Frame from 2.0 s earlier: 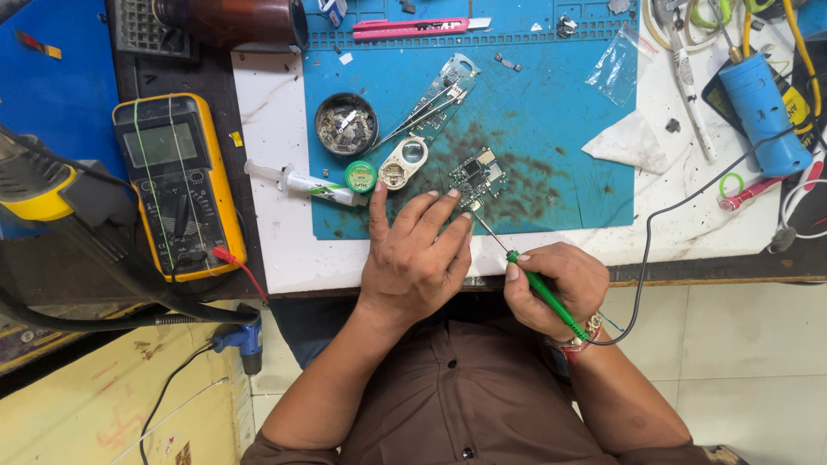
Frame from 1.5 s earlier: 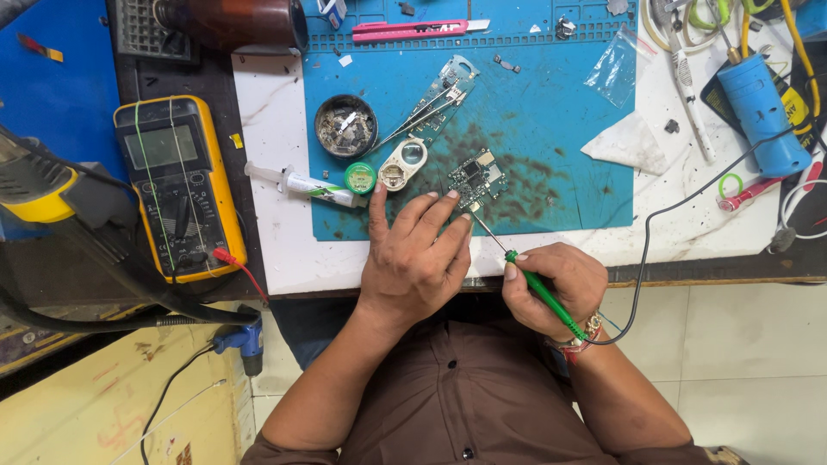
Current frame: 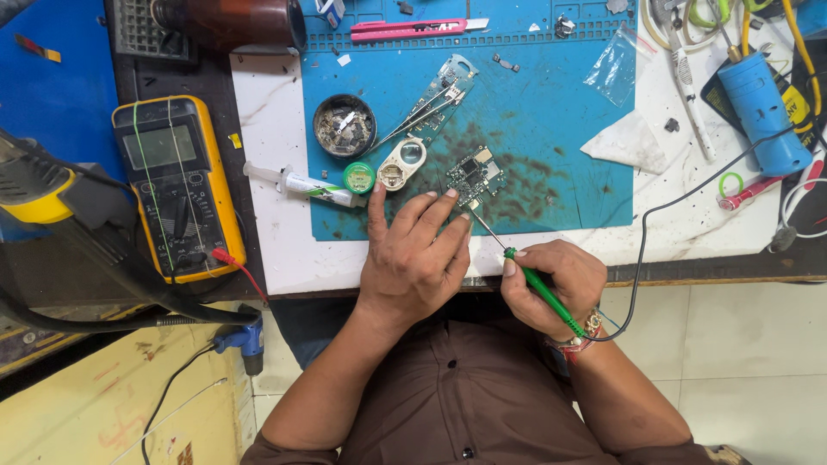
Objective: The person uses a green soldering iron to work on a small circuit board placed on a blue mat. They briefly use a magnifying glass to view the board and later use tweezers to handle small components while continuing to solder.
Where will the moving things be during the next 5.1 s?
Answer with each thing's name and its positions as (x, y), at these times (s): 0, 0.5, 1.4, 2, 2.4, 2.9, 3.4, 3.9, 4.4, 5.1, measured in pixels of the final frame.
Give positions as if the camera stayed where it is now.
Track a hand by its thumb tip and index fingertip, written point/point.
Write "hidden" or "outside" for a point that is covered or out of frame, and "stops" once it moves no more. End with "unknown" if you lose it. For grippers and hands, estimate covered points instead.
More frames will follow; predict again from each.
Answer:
green soldering iron: (527, 273) (529, 275) (558, 272) (541, 270) (529, 270) (527, 270) (525, 268) (524, 269) (567, 265) (568, 257)
left hand: (466, 236)/(463, 218) (465, 237)/(462, 217) (469, 207)/(466, 175) (450, 232)/(442, 224) (457, 234)/(455, 218) (457, 232)/(458, 211) (455, 234)/(458, 213) (454, 232)/(457, 213) (446, 225)/(476, 178) (468, 216)/(480, 156)
right hand: (511, 257)/(523, 254) (514, 260)/(526, 256) (548, 260)/(562, 253) (526, 256)/(540, 250) (512, 254)/(522, 251) (511, 254)/(524, 250) (508, 254)/(521, 250) (508, 254)/(519, 251) (558, 255)/(571, 246) (558, 248)/(575, 239)

